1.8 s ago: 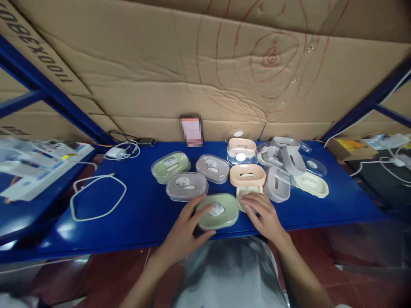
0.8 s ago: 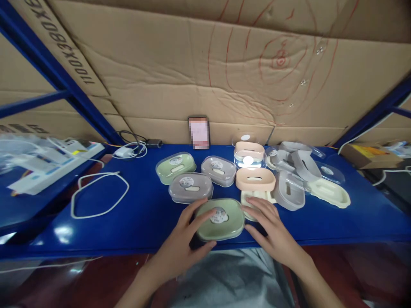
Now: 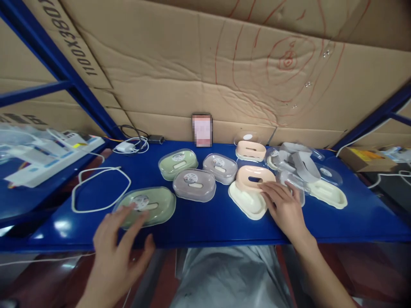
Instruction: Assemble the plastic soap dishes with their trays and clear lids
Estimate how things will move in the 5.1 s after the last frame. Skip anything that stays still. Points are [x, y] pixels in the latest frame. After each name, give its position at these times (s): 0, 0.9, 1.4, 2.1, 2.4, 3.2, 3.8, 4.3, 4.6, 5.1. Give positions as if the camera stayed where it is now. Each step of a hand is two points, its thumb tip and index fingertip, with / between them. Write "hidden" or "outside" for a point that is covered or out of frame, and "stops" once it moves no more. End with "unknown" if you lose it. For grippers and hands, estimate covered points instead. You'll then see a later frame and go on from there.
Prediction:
pink slotted tray: [255, 179] [229, 213] [229, 217] [230, 218] [232, 217] [228, 212] [228, 216] [202, 212] [197, 206] [178, 197]
cream soap dish base: [247, 201] [228, 230] hidden hidden hidden hidden hidden hidden hidden hidden
clear lid with sticker: [250, 165] [250, 165] [250, 165] [238, 201] [234, 204] [228, 208] [228, 212] [202, 209] [197, 202] [177, 192]
pink slotted tray: [251, 150] [251, 150] [251, 150] [251, 150] [251, 150] [251, 150] [251, 150] [249, 149] [250, 158] [243, 195]
cream soap dish base: [250, 157] [250, 157] [250, 157] [250, 157] [250, 157] [250, 157] [250, 157] [247, 157] [248, 169] [247, 166]
left hand: [149, 231]/[149, 213] [220, 240]/[229, 217] [221, 235]/[227, 229] [218, 234]/[227, 221] [220, 232]/[230, 218] [218, 229]/[228, 208] [221, 232]/[226, 210] [193, 227]/[198, 209] [187, 227]/[195, 214] [215, 230]/[221, 221]
right hand: [264, 195]/[258, 185] [244, 233]/[231, 221] [251, 212]/[240, 197] [258, 188]/[249, 183] [239, 220]/[239, 190] [241, 231]/[231, 208] [249, 213]/[238, 194] [251, 156]/[249, 151] [252, 163]/[249, 160] [248, 209]/[237, 199]

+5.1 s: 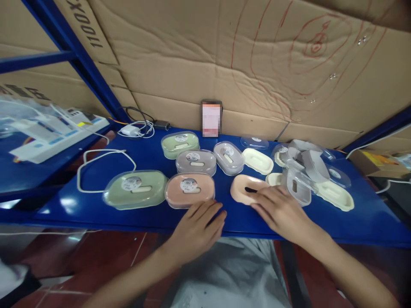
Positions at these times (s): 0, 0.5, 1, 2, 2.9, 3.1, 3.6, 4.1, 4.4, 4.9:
pink slotted tray: [250, 190] [238, 194] [235, 186] [234, 206] [234, 206] [231, 202] [230, 201] [250, 191] [252, 158] [249, 150]
cream soap dish base: [258, 161] [257, 160] [243, 221] [234, 222] hidden hidden hidden hidden hidden hidden
clear lid with sticker: [255, 141] [255, 141] [255, 141] [255, 141] [255, 150] [259, 168] [229, 198] [251, 188] [253, 155] [250, 146]
gray slotted tray: [297, 187] [297, 187] [297, 187] [297, 187] [297, 187] [297, 187] [297, 187] [297, 187] [297, 187] [266, 193]
cream soap dish base: [274, 180] [274, 180] [274, 180] [274, 180] [274, 180] [274, 180] [274, 180] [274, 180] [274, 180] [246, 186]
left hand: [220, 222]/[226, 214] [227, 232]/[230, 212] [227, 241]/[237, 218] [222, 225]/[228, 217] [219, 223]/[225, 216] [216, 219]/[222, 208] [217, 217]/[223, 194] [218, 221]/[225, 199] [218, 223]/[225, 207] [221, 228]/[229, 208]
right hand: [255, 204]/[244, 194] [260, 166]/[261, 168] [260, 248]/[253, 244] [249, 226]/[243, 218] [255, 160]/[255, 147] [267, 174]/[263, 160] [250, 218]/[233, 208] [254, 210]/[249, 190] [250, 178]/[254, 158] [245, 223]/[235, 206]

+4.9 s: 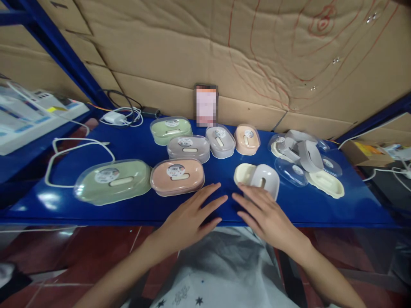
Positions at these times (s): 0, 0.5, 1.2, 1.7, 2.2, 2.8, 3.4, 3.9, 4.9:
gray slotted tray: [264, 183] [255, 191] [249, 188] [234, 196] [231, 192] [232, 203] [229, 202] [228, 201] [187, 125]
cream soap dish base: [245, 176] [232, 181] [236, 205] [232, 211] hidden hidden hidden hidden hidden
clear lid with sticker: [292, 172] [292, 172] [292, 172] [292, 172] [287, 172] [233, 201] [230, 199] [229, 198] [188, 120]
left hand: [218, 218]/[226, 199] [221, 219]/[232, 198] [220, 219]/[231, 203] [220, 218]/[231, 202] [217, 217]/[228, 204] [221, 219]/[221, 186] [221, 218]/[221, 186] [221, 218]/[221, 188] [216, 214]/[221, 200]
right hand: [242, 212]/[232, 197] [269, 209]/[260, 202] [260, 209]/[253, 200] [244, 217]/[235, 208] [281, 179]/[285, 164] [242, 222]/[239, 198] [237, 220]/[233, 197] [238, 219]/[236, 193] [218, 135]/[225, 110]

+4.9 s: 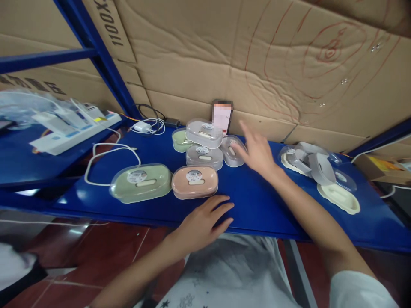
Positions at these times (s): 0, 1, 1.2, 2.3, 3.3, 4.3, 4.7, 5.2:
gray slotted tray: [297, 161] [262, 192] [264, 193] [246, 204] [244, 203] [242, 206] [241, 208] [261, 180]
cream soap dish base: [288, 164] [256, 204] [260, 206] [245, 219] hidden hidden hidden hidden
clear lid with sticker: hidden [287, 164] [287, 164] [287, 164] [282, 152] [244, 202] [244, 203] [263, 176]
gray slotted tray: [322, 169] [280, 182] [284, 183] [289, 179] stops
left hand: [229, 219]/[235, 206] [234, 226]/[243, 208] [245, 233]/[253, 211] [231, 221]/[239, 215] [229, 220]/[233, 214] [231, 223]/[234, 196] [231, 224]/[233, 198] [230, 220]/[234, 196]
right hand: [233, 145]/[240, 123] [270, 211]/[257, 203] [276, 207]/[265, 199] [253, 227]/[240, 216] [278, 161]/[279, 149] [251, 227]/[244, 202] [250, 229]/[241, 211] [265, 197]/[265, 177]

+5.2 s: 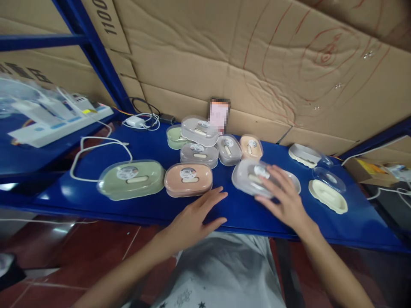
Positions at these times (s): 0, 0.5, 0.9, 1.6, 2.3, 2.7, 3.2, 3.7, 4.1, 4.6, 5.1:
gray slotted tray: [254, 179] [253, 140] stops
clear lid with sticker: [257, 175] [254, 136] stops
gray slotted tray: [290, 181] [290, 181] [268, 190] [240, 198] [244, 201] [241, 202] [241, 203] [241, 205] [238, 207] [287, 182] [276, 156]
cream soap dish base: [328, 196] [328, 196] [328, 196] [270, 199] [246, 215] [244, 215] hidden hidden hidden hidden hidden
clear lid with sticker: [329, 179] [329, 179] [329, 179] [329, 179] [329, 179] [329, 179] [323, 183] [255, 200] [241, 203] [289, 179] [277, 152]
left hand: [222, 218]/[227, 194] [221, 217]/[227, 206] [224, 223]/[234, 206] [224, 220]/[230, 206] [228, 224]/[233, 206] [227, 221]/[228, 214] [226, 221]/[229, 213] [224, 221]/[228, 203] [224, 223]/[229, 205] [223, 221]/[230, 203] [222, 220]/[229, 207]
right hand: [258, 195]/[258, 176] [260, 152]/[269, 128] [271, 216]/[265, 196] [276, 222]/[271, 205] [254, 222]/[252, 206] [253, 223]/[243, 211] [318, 190]/[325, 181] [269, 221]/[262, 200] [254, 229]/[242, 213] [289, 197]/[290, 181] [303, 162]/[303, 156]

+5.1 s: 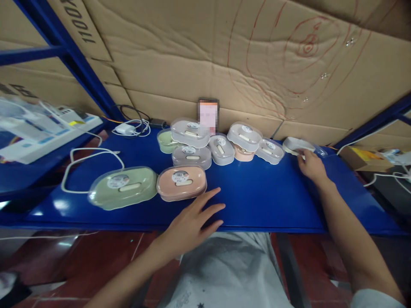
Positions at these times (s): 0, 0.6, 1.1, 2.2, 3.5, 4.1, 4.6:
gray slotted tray: [299, 145] [299, 145] [297, 149] [234, 199] [236, 204] [233, 202] [231, 205]
cream soap dish base: [296, 152] [276, 189] [232, 204] [231, 216] hidden hidden hidden
clear lid with sticker: [320, 151] [320, 151] [320, 151] [320, 151] [283, 193] [233, 198] [229, 204]
left hand: [219, 220]/[224, 207] [221, 226]/[230, 208] [220, 224]/[229, 219] [220, 219]/[221, 214] [221, 221]/[225, 214] [218, 217]/[228, 202] [221, 219]/[227, 204]
right hand: [298, 155]/[298, 149] [276, 205]/[269, 195] [294, 153]/[297, 149] [243, 221]/[238, 210] [287, 209]/[287, 192] [249, 220]/[242, 206] [244, 173]/[234, 168]

